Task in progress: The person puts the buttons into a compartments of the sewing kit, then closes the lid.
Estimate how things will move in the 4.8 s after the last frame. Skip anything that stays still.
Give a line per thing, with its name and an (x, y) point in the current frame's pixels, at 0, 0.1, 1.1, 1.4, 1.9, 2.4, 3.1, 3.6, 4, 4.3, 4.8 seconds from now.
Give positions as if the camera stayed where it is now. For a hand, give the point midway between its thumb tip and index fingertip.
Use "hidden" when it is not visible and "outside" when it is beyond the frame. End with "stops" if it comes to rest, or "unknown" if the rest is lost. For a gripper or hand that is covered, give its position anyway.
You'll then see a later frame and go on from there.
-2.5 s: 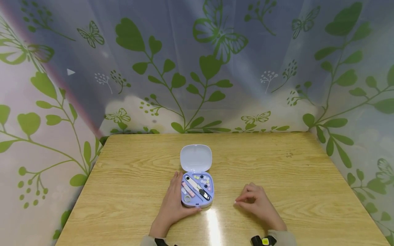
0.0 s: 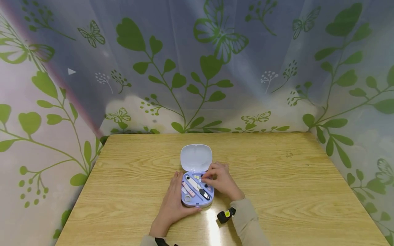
right hand: (201, 177) (201, 177) (202, 174) (202, 174) (216, 157) (212, 148) (205, 162) (206, 177) (205, 187) stops

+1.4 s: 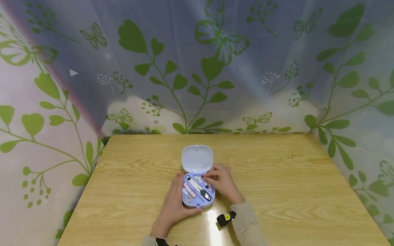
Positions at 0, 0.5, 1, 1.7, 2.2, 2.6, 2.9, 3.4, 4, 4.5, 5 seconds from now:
lavender sewing kit case with hinged lid: (198, 187) (198, 187) (198, 187) (198, 186) (198, 187) (198, 189) (198, 189) (198, 189) (198, 189) (199, 189) (210, 185)
left hand: (193, 187) (193, 187) (192, 187) (193, 187) (193, 187) (193, 187) (193, 187) (194, 187) (194, 187) (195, 187) (203, 184)
right hand: (203, 175) (217, 158) (213, 149) (206, 163) (207, 178) (206, 188) (206, 188) (206, 188) (206, 188) (206, 187) (216, 185)

